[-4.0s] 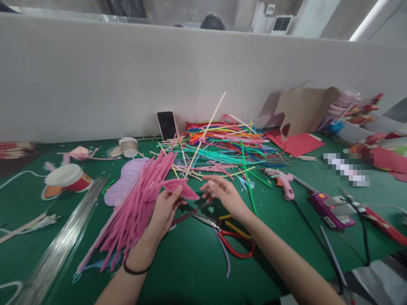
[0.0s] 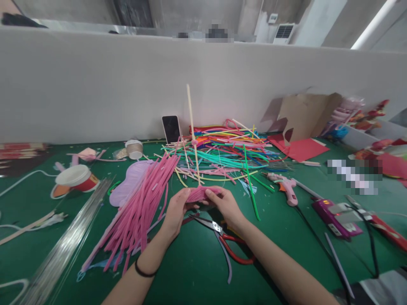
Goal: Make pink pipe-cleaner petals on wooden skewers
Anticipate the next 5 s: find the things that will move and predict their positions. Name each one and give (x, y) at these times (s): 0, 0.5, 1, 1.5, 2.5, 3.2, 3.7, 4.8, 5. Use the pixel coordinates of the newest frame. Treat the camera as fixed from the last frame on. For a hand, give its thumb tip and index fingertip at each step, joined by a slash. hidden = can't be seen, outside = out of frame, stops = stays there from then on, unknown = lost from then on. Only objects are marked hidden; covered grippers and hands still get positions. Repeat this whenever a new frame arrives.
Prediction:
wooden skewer with pink pipe-cleaner petal: (199, 192) (199, 185) (196, 184) (200, 197) (201, 205) (207, 196) (203, 194) (214, 191) (219, 187)
left hand: (192, 191)/(198, 191) (191, 192)/(191, 186) (174, 186)/(176, 182) (196, 196)/(195, 192) (204, 206)/(200, 205) (176, 181)/(190, 192) (195, 194)/(196, 198) (181, 200)/(182, 199) (165, 195)/(165, 190)
right hand: (206, 191)/(202, 190) (211, 189)/(210, 180) (218, 192)/(214, 179) (211, 190)/(209, 188) (207, 193)/(201, 193) (218, 182)/(212, 185) (218, 182)/(210, 190) (225, 182)/(220, 181) (229, 179)/(225, 178)

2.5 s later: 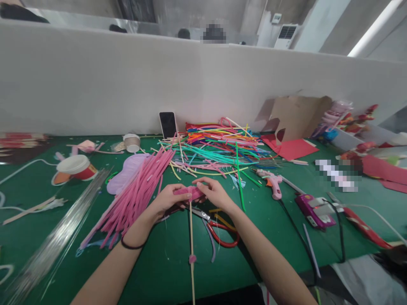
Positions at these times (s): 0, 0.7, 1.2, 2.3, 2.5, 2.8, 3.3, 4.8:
wooden skewer with pink pipe-cleaner petal: (190, 194) (196, 187) (193, 184) (203, 183) (208, 179) (207, 179) (205, 185) (204, 185)
left hand: (193, 196)/(190, 195) (169, 173)/(182, 183) (186, 185)/(187, 189) (172, 189)/(174, 189) (157, 184)/(158, 181) (146, 182)/(140, 175) (141, 174)/(137, 170) (145, 177)/(140, 170)
right hand: (196, 183)/(191, 184) (207, 174)/(202, 178) (207, 175)/(200, 181) (214, 175)/(210, 174) (219, 173)/(215, 172) (217, 174)/(213, 173) (213, 180)/(207, 177) (214, 180)/(209, 177)

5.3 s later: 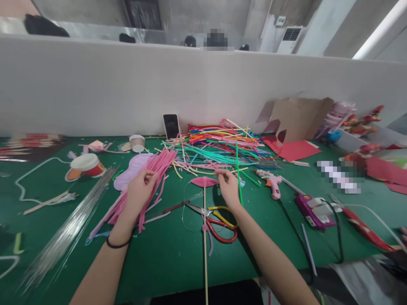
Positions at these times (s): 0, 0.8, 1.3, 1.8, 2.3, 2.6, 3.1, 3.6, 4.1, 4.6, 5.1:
wooden skewer with pink pipe-cleaner petal: (204, 183) (204, 183) (201, 178) (199, 163) (200, 177) (199, 176) (199, 176) (199, 176) (199, 176) (199, 176) (201, 180)
pink pipe cleaner: (218, 168) (234, 167) (234, 166) (238, 167) (236, 167) (237, 167) (231, 174) (228, 173) (224, 178) (222, 177) (215, 177)
left hand: (157, 175)/(154, 177) (187, 186)/(188, 196) (203, 191)/(199, 199) (199, 178)/(198, 185) (178, 181)/(180, 179) (189, 187)/(192, 184) (192, 188)/(192, 188) (196, 193)/(195, 191) (189, 185)/(190, 183) (186, 183)/(187, 185) (182, 178)/(182, 180)
right hand: (220, 175)/(215, 172) (244, 162)/(239, 165) (250, 163)/(240, 165) (252, 165)/(245, 163) (241, 163)/(240, 162) (250, 160)/(246, 165) (240, 164)/(240, 171) (240, 165)/(239, 172) (234, 167)/(234, 174) (231, 167)/(230, 171) (218, 177)/(214, 171)

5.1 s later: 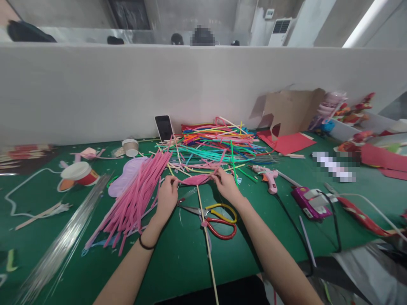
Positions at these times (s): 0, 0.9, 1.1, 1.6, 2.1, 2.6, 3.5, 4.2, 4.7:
left hand: (177, 180)/(178, 182) (184, 184)/(184, 186) (184, 183)/(184, 184) (184, 184)/(183, 185) (183, 184)/(183, 185) (180, 181)/(178, 181) (180, 187)/(180, 185) stops

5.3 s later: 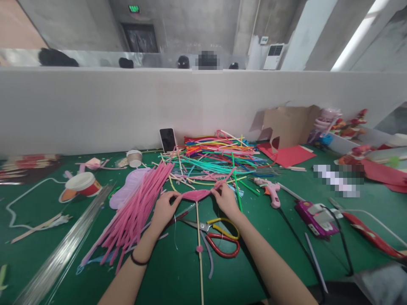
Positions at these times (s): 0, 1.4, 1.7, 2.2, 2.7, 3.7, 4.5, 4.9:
pink pipe cleaner: (211, 190) (208, 192) (208, 192) (210, 191) (206, 188) (202, 188) (202, 188) (194, 187)
left hand: (182, 197)/(182, 198) (183, 197)/(184, 197) (184, 200)/(185, 198) (187, 201)/(186, 202) (188, 197)/(185, 199) (194, 199)/(197, 199) (198, 208)/(197, 198) (196, 204)/(199, 203)
right hand: (214, 190)/(215, 187) (212, 192)/(209, 189) (212, 199)/(205, 190) (211, 197)/(205, 191) (205, 197)/(201, 189) (203, 196)/(199, 193) (207, 198)/(202, 190) (202, 201)/(201, 203)

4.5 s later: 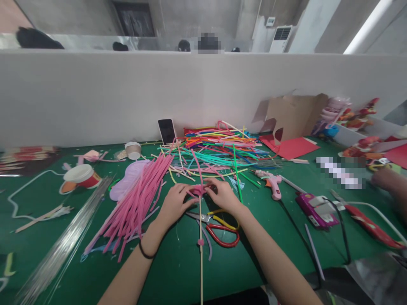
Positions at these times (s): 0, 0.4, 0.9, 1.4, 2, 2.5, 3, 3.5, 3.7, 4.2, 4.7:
wooden skewer with pink pipe-cleaner petal: (199, 191) (199, 190) (197, 190) (197, 190) (199, 181) (197, 178) (193, 182) (192, 184) stops
pink pipe cleaner: (202, 180) (193, 179) (187, 180) (181, 182) (172, 192) (168, 194) (165, 193) stops
left hand: (198, 200)/(197, 190) (196, 196)/(199, 195) (195, 193)/(198, 194) (199, 193)/(198, 189) (188, 188)/(186, 189) (185, 189)/(182, 192) (188, 187)/(185, 181) (191, 191)/(189, 188) stops
right hand: (207, 190)/(201, 182) (201, 193)/(201, 195) (199, 194)/(193, 193) (200, 189)/(199, 193) (212, 177)/(212, 181) (214, 176)/(213, 179) (206, 182)/(207, 183) (206, 186)/(208, 179) (205, 185)/(207, 180) (205, 186)/(206, 188) (204, 187)/(204, 190)

